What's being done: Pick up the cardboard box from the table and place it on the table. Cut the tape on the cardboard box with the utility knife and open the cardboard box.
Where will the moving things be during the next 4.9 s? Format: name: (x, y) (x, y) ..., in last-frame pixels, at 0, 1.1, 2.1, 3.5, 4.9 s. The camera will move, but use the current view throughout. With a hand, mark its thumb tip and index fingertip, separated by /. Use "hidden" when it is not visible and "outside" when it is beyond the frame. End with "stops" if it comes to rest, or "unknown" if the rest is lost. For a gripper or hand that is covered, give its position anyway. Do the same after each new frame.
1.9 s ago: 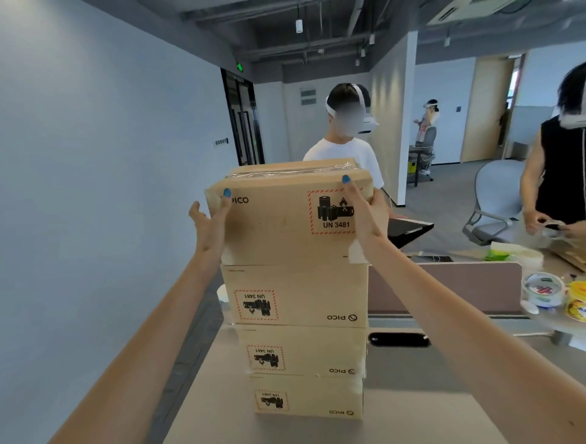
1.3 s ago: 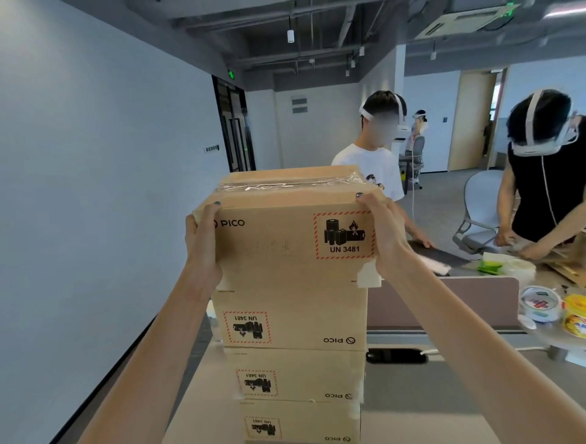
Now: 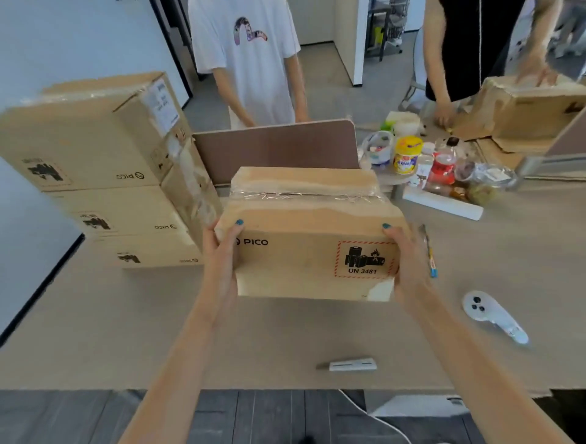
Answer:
taped brown PICO cardboard box: (311, 234) (299, 260) (299, 266) (300, 255) (301, 255)
white utility knife: (351, 365) (351, 365) (341, 368) (377, 247) (385, 255)
left hand: (243, 222)/(233, 217) (253, 286)/(238, 274) (283, 313)/(285, 285) (348, 260)/(338, 239) (349, 257)/(338, 238)
right hand: (382, 228)/(386, 226) (349, 281)/(352, 265) (343, 368)/(339, 360) (379, 254)/(376, 248) (389, 262)/(383, 257)

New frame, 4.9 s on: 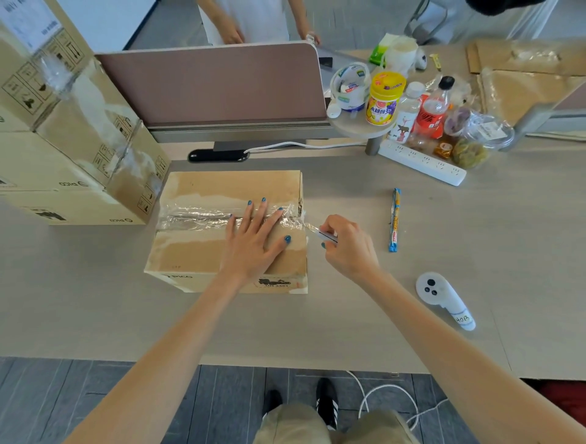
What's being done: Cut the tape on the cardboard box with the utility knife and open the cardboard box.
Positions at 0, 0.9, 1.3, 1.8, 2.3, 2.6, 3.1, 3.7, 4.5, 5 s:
taped brown PICO cardboard box: (229, 229) (233, 233) (239, 231) (241, 246) (215, 256) (211, 260) (210, 260) (209, 260) stops
white utility knife: (327, 235) (250, 204) (220, 187) (207, 151) (223, 157) (228, 162) (221, 162) (215, 162) (228, 159) (226, 159)
left hand: (284, 235)/(280, 208) (187, 231)/(157, 236) (184, 218)/(161, 219) (201, 198)/(195, 185) (216, 196)/(216, 182) (217, 195)/(217, 183) (209, 188)/(206, 183) (208, 185)/(205, 183) (216, 187)/(215, 183) (220, 189)/(215, 183)
right hand: (332, 242)/(326, 235) (265, 209)/(254, 198) (237, 190)/(233, 189) (229, 158)/(225, 157) (245, 165)/(244, 165) (246, 168)/(245, 168) (238, 164)/(234, 167) (232, 167)/(231, 169) (246, 161)/(240, 165) (247, 167)/(243, 170)

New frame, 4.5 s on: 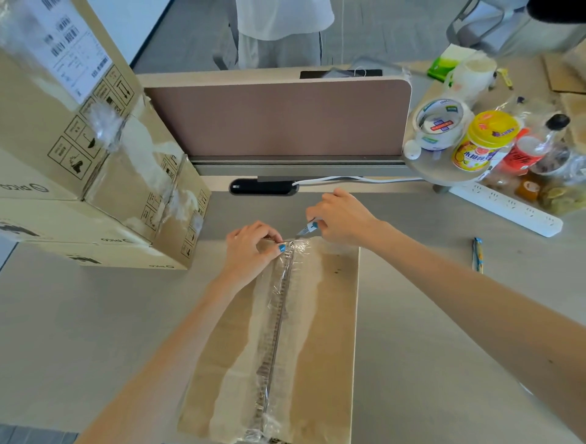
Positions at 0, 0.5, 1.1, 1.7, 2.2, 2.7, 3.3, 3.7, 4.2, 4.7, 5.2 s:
taped brown PICO cardboard box: (277, 339) (276, 338) (276, 339) (300, 319) (315, 297) (314, 298) (315, 297) (313, 292) (320, 315) (320, 316) (318, 309)
white utility knife: (309, 228) (309, 231) (319, 234) (316, 215) (312, 220) (300, 218) (309, 249) (317, 292) (338, 367) (350, 408) (347, 403)
left hand: (280, 246)/(281, 243) (285, 248)/(282, 244) (286, 247)/(282, 247) (283, 228)/(284, 230) (285, 210)/(286, 215) (282, 207)/(284, 214) (276, 214)/(284, 210) (282, 279)/(287, 255) (319, 391)/(299, 324) (315, 380)/(293, 327) (305, 371)/(289, 318)
right hand: (318, 218)/(309, 220) (321, 226)/(314, 227) (331, 226)/(323, 229) (329, 211)/(324, 213) (315, 214)/(318, 221) (309, 217)/(308, 217) (316, 249)/(315, 252) (318, 289)/(324, 293) (350, 352)/(355, 371) (360, 393)/(364, 402) (352, 394)/(357, 394)

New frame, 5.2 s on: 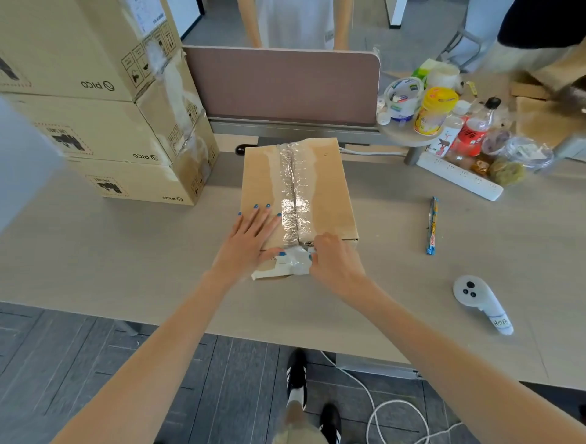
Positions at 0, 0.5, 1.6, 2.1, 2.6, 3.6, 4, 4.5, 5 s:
white utility knife: (310, 251) (325, 276) (329, 337) (343, 336) stops
left hand: (283, 246)/(275, 221) (277, 259)/(277, 231) (271, 269)/(277, 241) (284, 238)/(276, 216) (297, 228)/(258, 201) (285, 233)/(291, 197) (253, 198)/(264, 178) (226, 223)/(217, 215) (254, 227)/(241, 206)
right hand: (316, 254)/(319, 256) (329, 277)/(329, 275) (330, 333)/(331, 324) (328, 242)/(332, 240) (322, 228)/(322, 210) (322, 227)/(321, 212) (322, 226)/(322, 211) (292, 226)/(317, 197) (295, 215)/(298, 198)

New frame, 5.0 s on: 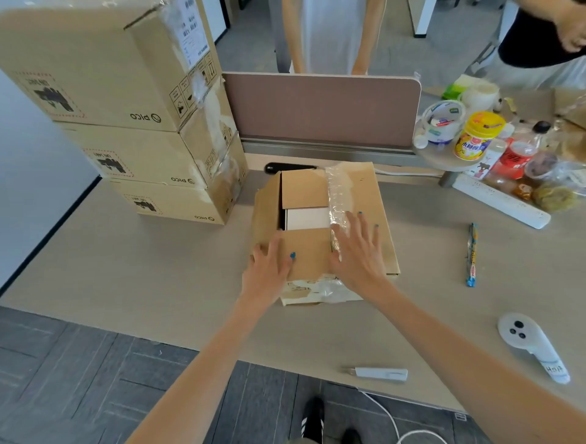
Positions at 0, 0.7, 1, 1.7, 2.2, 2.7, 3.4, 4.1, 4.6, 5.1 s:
taped brown PICO cardboard box: (325, 231) (327, 234) (321, 234) (322, 232) (325, 228) (325, 229) (337, 226) (319, 231) (322, 219) (323, 229)
left hand: (290, 256)/(276, 233) (289, 252)/(279, 234) (291, 244)/(280, 219) (296, 193)/(289, 171) (305, 184)/(297, 169) (307, 185)/(300, 170) (313, 198)/(305, 178) (301, 205)/(301, 191) (288, 152)/(307, 140) (310, 164)/(310, 146)
right hand: (334, 247)/(336, 228) (348, 249)/(336, 233) (330, 239)/(329, 222) (321, 183)/(333, 166) (328, 171)/(333, 164) (331, 174)/(331, 159) (375, 188)/(377, 165) (343, 209)/(363, 184) (355, 141)/(352, 143) (348, 171)/(352, 148)

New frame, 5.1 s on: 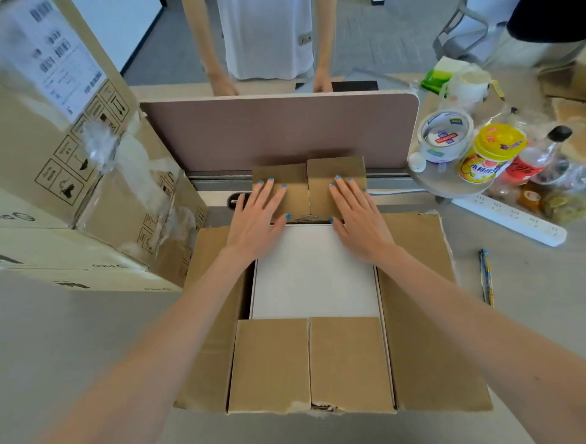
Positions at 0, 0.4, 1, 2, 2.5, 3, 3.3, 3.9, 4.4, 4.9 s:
taped brown PICO cardboard box: (313, 302) (312, 316) (312, 313) (321, 387) (321, 375) (311, 337) (297, 322) (276, 300) (273, 308) (273, 308)
left hand: (285, 213)/(281, 187) (281, 231)/(277, 227) (285, 276)/(291, 251) (276, 401)/(281, 399) outside/(289, 440) (280, 423)/(262, 361) (267, 404)/(242, 345) (242, 375)/(223, 319) (238, 339)/(232, 303) (229, 323)/(219, 294)
right hand: (335, 217)/(336, 186) (334, 232)/(334, 224) (338, 266)/(334, 237) (347, 400)/(355, 406) outside/(347, 408) (349, 424)/(367, 343) (332, 400)/(348, 328) (302, 376)/(321, 298) (296, 339)/(321, 300) (307, 312)/(327, 293)

